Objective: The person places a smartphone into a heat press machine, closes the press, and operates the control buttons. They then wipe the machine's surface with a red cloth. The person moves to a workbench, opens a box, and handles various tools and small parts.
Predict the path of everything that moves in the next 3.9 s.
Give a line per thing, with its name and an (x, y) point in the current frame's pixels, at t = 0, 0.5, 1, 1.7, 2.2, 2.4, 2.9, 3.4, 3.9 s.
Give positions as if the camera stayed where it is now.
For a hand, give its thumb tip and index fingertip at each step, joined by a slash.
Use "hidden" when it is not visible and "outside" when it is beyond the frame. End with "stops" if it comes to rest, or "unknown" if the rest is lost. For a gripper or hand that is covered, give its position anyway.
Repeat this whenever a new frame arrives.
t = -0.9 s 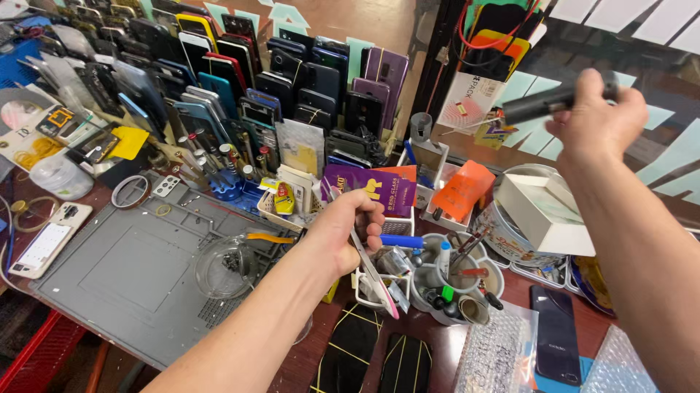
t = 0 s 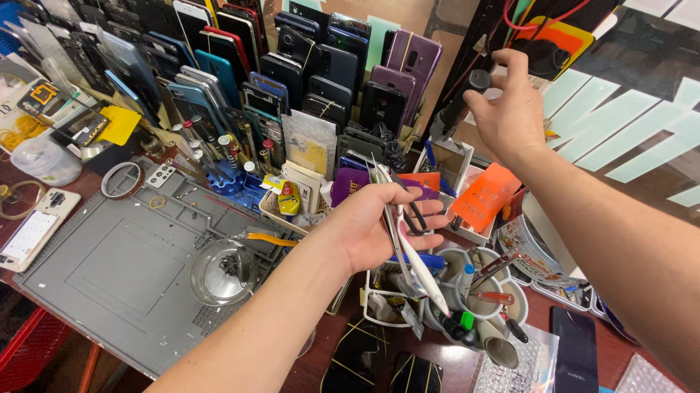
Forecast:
bunch of tweezers and white pink-tipped pen tool: (406, 245) (456, 261) (424, 328) (396, 317) (454, 301) (481, 294) stops
small black-handled metal tool: (416, 219) (451, 203) (520, 268) (475, 288) hidden hidden hidden hidden hidden
left hand: (409, 195)/(423, 193) (435, 180)/(461, 191) (437, 279)/(440, 274) (434, 293)/(428, 294) (451, 300)/(445, 290) (460, 298)/(436, 289) outside outside outside
right hand: (470, 95)/(500, 54) (456, 225)/(454, 215) (535, 268)/(524, 265) (492, 295)/(487, 283) (476, 290)/(474, 280) (522, 275)/(508, 264) outside outside outside

